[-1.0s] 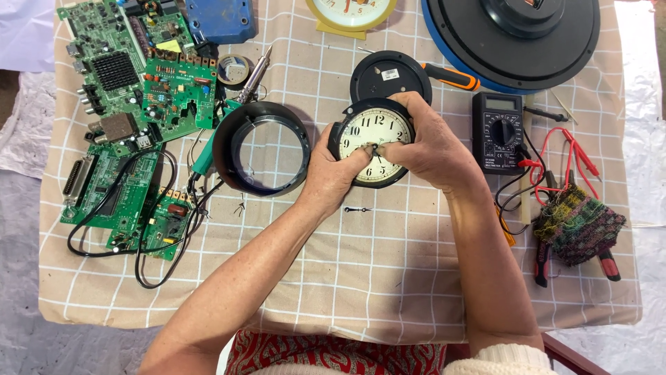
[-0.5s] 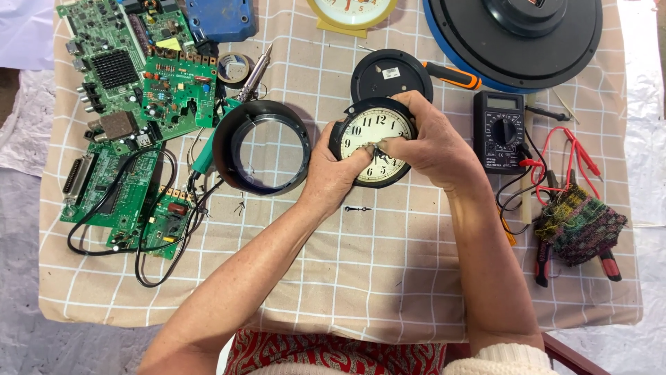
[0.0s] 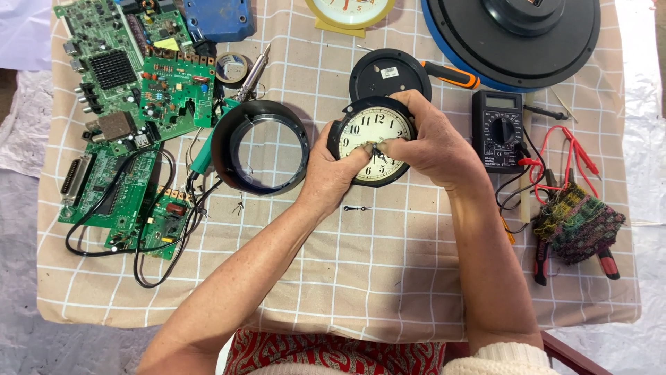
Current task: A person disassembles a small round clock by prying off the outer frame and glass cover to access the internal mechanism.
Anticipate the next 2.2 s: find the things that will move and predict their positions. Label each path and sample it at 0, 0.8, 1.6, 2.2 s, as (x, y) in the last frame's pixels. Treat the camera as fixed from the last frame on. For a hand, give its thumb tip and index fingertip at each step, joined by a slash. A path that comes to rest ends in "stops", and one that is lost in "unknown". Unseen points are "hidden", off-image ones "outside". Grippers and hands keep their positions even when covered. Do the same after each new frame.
right hand: (387, 150)/(384, 108) (400, 140)/(407, 85) (357, 216)/(364, 217) (404, 169)/(398, 156)

